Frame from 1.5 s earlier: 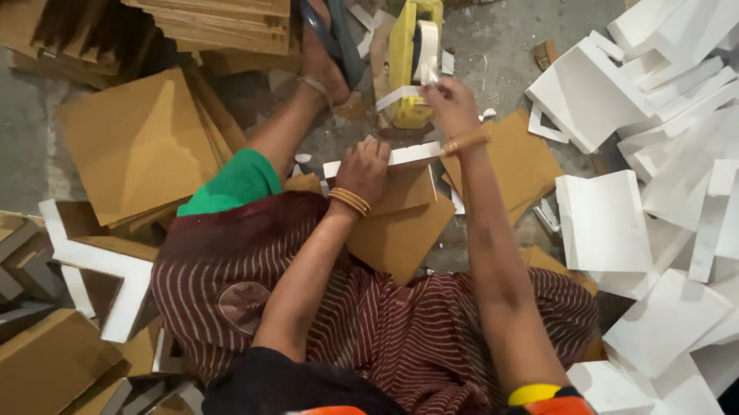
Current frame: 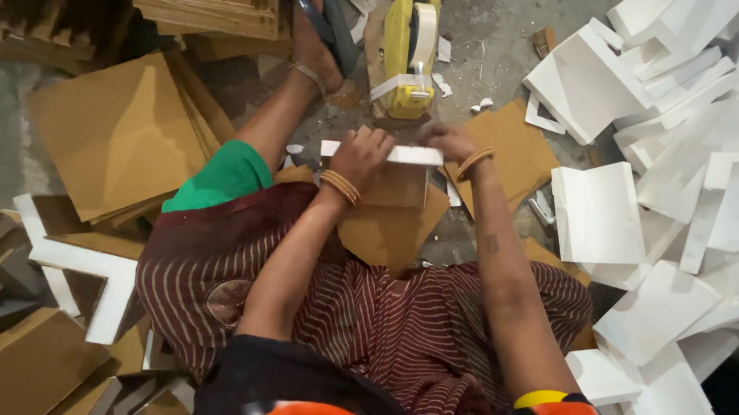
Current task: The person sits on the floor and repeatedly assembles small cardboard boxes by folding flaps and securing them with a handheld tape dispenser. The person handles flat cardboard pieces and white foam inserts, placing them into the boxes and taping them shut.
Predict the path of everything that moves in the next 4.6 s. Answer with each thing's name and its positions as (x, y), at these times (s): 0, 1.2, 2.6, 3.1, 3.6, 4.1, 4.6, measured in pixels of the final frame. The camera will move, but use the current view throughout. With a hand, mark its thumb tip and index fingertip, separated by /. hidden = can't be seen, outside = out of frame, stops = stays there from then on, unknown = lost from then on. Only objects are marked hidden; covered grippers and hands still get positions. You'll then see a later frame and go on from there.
white foam corner with cardboard lining: (387, 173) (429, 186) (441, 172) (440, 176) (440, 184) (519, 173) hidden
left hand: (381, 155)/(388, 142) (383, 167)/(385, 150) (388, 164)/(398, 134) (392, 167)/(386, 152) (390, 171)/(390, 151) (388, 182)/(377, 163) (366, 203)/(362, 174)
right hand: (429, 143)/(420, 138) (463, 112)/(458, 98) (431, 126)/(437, 116) (407, 139)/(408, 135) (447, 148)/(457, 139) (541, 206)/(557, 199) (373, 241)/(382, 210)

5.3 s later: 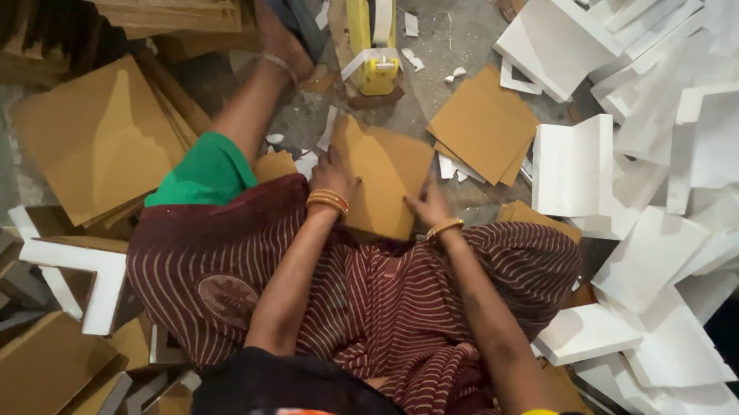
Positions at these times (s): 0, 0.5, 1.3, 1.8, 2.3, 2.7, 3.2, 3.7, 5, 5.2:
white L-shaped foam piece: (573, 167) (573, 167) (469, 147) (395, 201) (390, 188) (387, 182) (383, 177) (392, 164) stops
brown cardboard sheet: (379, 179) (389, 162) (390, 167) (392, 154) (383, 141) (383, 138) (385, 134) (389, 121) stops
small brown cardboard sheet: (480, 124) (480, 124) (480, 124) (480, 124) (480, 124) (480, 124) (480, 124) (479, 111) (484, 109) (497, 108)
left hand: (359, 179)/(331, 145) (366, 172)/(367, 120) (370, 152)/(386, 114) (369, 138)/(377, 120) (376, 186)/(384, 161) (358, 170)/(346, 144) (359, 168)/(352, 148) (381, 162)/(372, 139) stops
right hand: (406, 194)/(426, 167) (426, 172)/(445, 149) (498, 174)/(515, 167) (422, 192)/(407, 174) (411, 182)/(414, 156) (402, 175)/(435, 135) (402, 170)/(407, 143) (476, 132)/(506, 106) (474, 152)/(471, 138) (496, 139)/(498, 121)

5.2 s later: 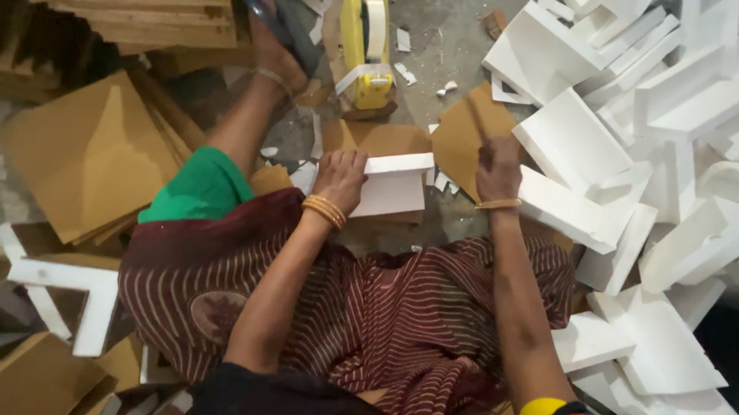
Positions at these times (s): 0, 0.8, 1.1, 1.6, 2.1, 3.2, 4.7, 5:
white L-shaped foam piece: (386, 182) (386, 167) (384, 165) (376, 158) (346, 152) (351, 142) (392, 152) (388, 152)
small brown cardboard sheet: (483, 127) (369, 197) (378, 191) (377, 185) (347, 165) (349, 162) (364, 185) (364, 172)
left hand: (365, 177)/(362, 160) (376, 172)/(366, 152) (363, 178)/(361, 156) (347, 164)/(350, 144) (350, 156)/(352, 138) (352, 144)/(354, 131) (344, 159)/(350, 138) (346, 158)/(356, 135)
right hand: (483, 156)/(484, 138) (383, 215)/(375, 187) (396, 210)/(390, 184) (401, 163)/(408, 140) (418, 107)/(409, 92) (402, 154)/(408, 146) (446, 146)/(435, 119) (390, 71)/(388, 69)

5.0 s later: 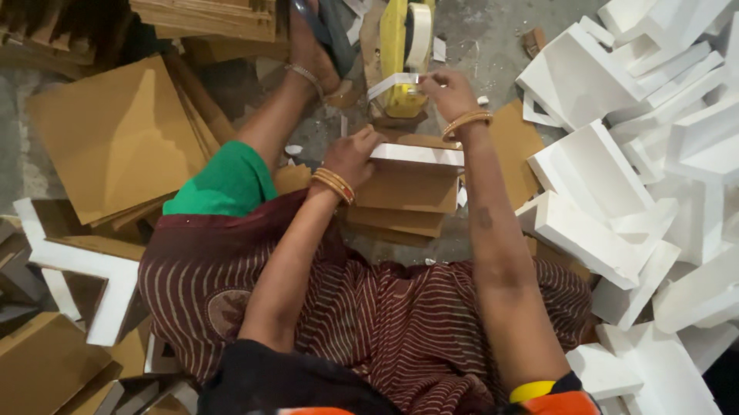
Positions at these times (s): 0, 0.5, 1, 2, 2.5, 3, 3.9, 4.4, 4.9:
white L-shaped foam piece: (413, 159) (445, 147) (444, 147) (442, 173) (437, 149) (377, 148) (379, 137) (378, 141) (377, 148)
small brown cardboard sheet: (406, 188) (439, 177) (432, 178) (426, 199) (434, 185) (385, 174) (386, 167) (382, 170) (383, 175)
left hand: (370, 160)/(384, 139) (402, 146)/(407, 123) (399, 153)/(402, 132) (388, 169)/(393, 152) (413, 175)/(396, 146) (385, 145)/(394, 130) (390, 141)/(395, 125) (388, 141)/(396, 125) (390, 147)/(399, 130)
right hand: (426, 78)/(423, 75) (406, 166)/(403, 163) (412, 162)/(416, 162) (425, 154)/(434, 150) (452, 169)/(462, 144) (449, 180)/(451, 166) (422, 162)/(419, 161) (439, 143)/(443, 131) (417, 129)/(412, 125)

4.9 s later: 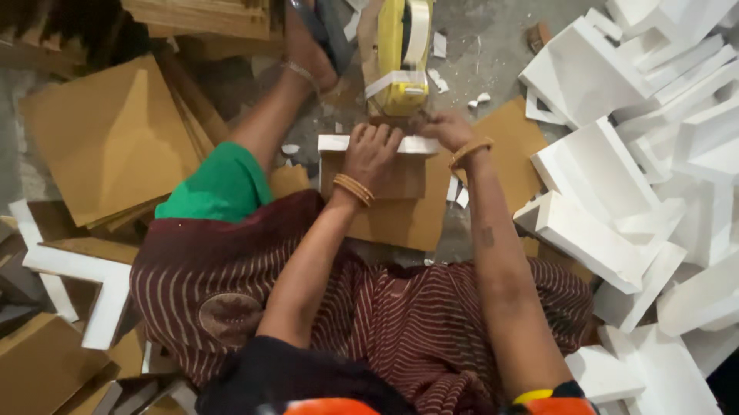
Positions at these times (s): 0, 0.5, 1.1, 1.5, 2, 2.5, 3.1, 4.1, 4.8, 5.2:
white L-shaped foam piece: (379, 148) (392, 156) (421, 162) (424, 160) (447, 150) (449, 151) (438, 164) (519, 154) hidden hidden
small brown cardboard sheet: (385, 175) (390, 187) (406, 190) (415, 191) (439, 181) (431, 182) (429, 194) (545, 165) hidden hidden
left hand: (392, 147)/(400, 130) (405, 154)/(412, 148) (368, 160)/(379, 146) (383, 157)/(398, 141) (399, 156)/(405, 125) (391, 162)/(398, 139) (385, 161)/(391, 143) (375, 188)/(366, 166) (375, 189)/(374, 167) (383, 195)/(387, 147)
right hand: (420, 128)/(414, 124) (446, 132)/(448, 127) (488, 133)/(471, 109) (433, 104)/(433, 103) (409, 170)/(406, 166) (436, 159)/(444, 160) (423, 146)/(425, 143) (536, 206)/(540, 197) (494, 215)/(514, 169) (602, 261)/(613, 241)

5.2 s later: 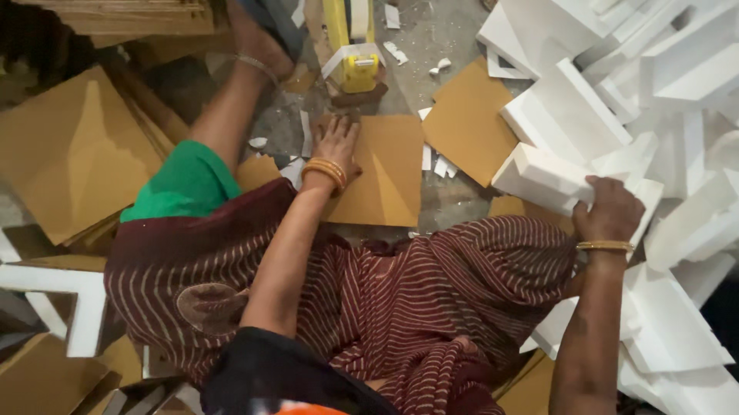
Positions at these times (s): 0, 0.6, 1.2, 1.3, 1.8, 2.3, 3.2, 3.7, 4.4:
white L-shaped foam piece: (554, 181) (385, 199) (380, 181) (379, 179) (374, 163) (385, 168) stops
brown cardboard sheet: (373, 171) (377, 147) (367, 131) (367, 132) (376, 120) stops
small brown cardboard sheet: (473, 121) (473, 121) (473, 121) (473, 121) (473, 121) (473, 121) (482, 101) (481, 131) (500, 118)
left hand: (358, 170)/(354, 122) (352, 154)/(354, 116) (364, 173)/(367, 155) (367, 172)/(370, 152) (361, 156)/(348, 127) (377, 160)/(370, 142) (378, 160)/(372, 142) (378, 157)/(372, 141) (368, 158)/(372, 141)
right hand: (579, 201)/(587, 180) (410, 198)/(401, 179) (396, 174)/(407, 139) (395, 176)/(406, 148) (386, 158)/(409, 112) (456, 143)/(459, 129) (469, 155)/(479, 126) (488, 148)/(516, 114) (530, 153)/(536, 121)

